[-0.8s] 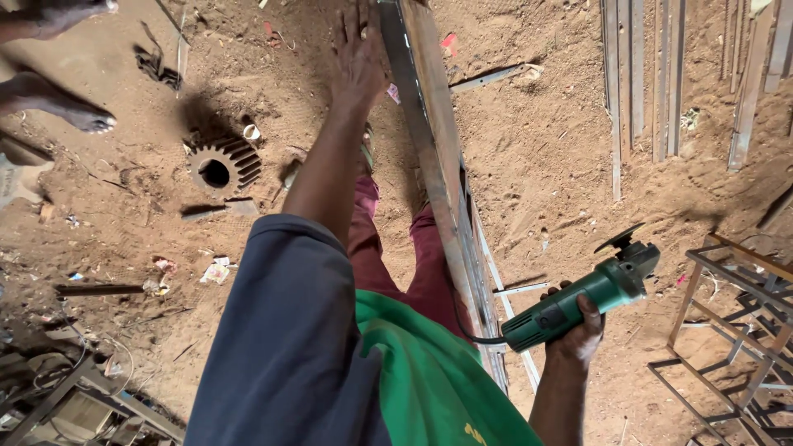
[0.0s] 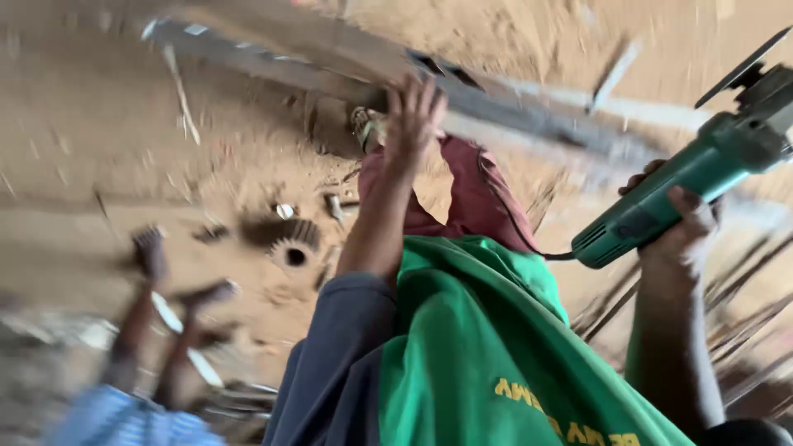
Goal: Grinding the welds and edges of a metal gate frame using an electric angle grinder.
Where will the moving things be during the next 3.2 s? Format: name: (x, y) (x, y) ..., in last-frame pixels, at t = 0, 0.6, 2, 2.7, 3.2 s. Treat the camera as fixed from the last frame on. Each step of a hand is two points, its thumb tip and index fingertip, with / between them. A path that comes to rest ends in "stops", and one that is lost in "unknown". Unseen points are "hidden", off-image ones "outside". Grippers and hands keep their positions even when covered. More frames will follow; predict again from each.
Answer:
green electric angle grinder: (682, 183) (528, 434) (449, 355) (401, 377) (400, 378)
left hand: (436, 130)/(449, 86) (482, 94)/(487, 36) (667, 184)/(698, 142) (703, 209)/(749, 179) (707, 211)/(721, 186)
right hand: (673, 198)/(681, 167) (508, 433)/(537, 441) (442, 349)/(437, 366) (397, 373)/(389, 391) (400, 370)/(390, 390)

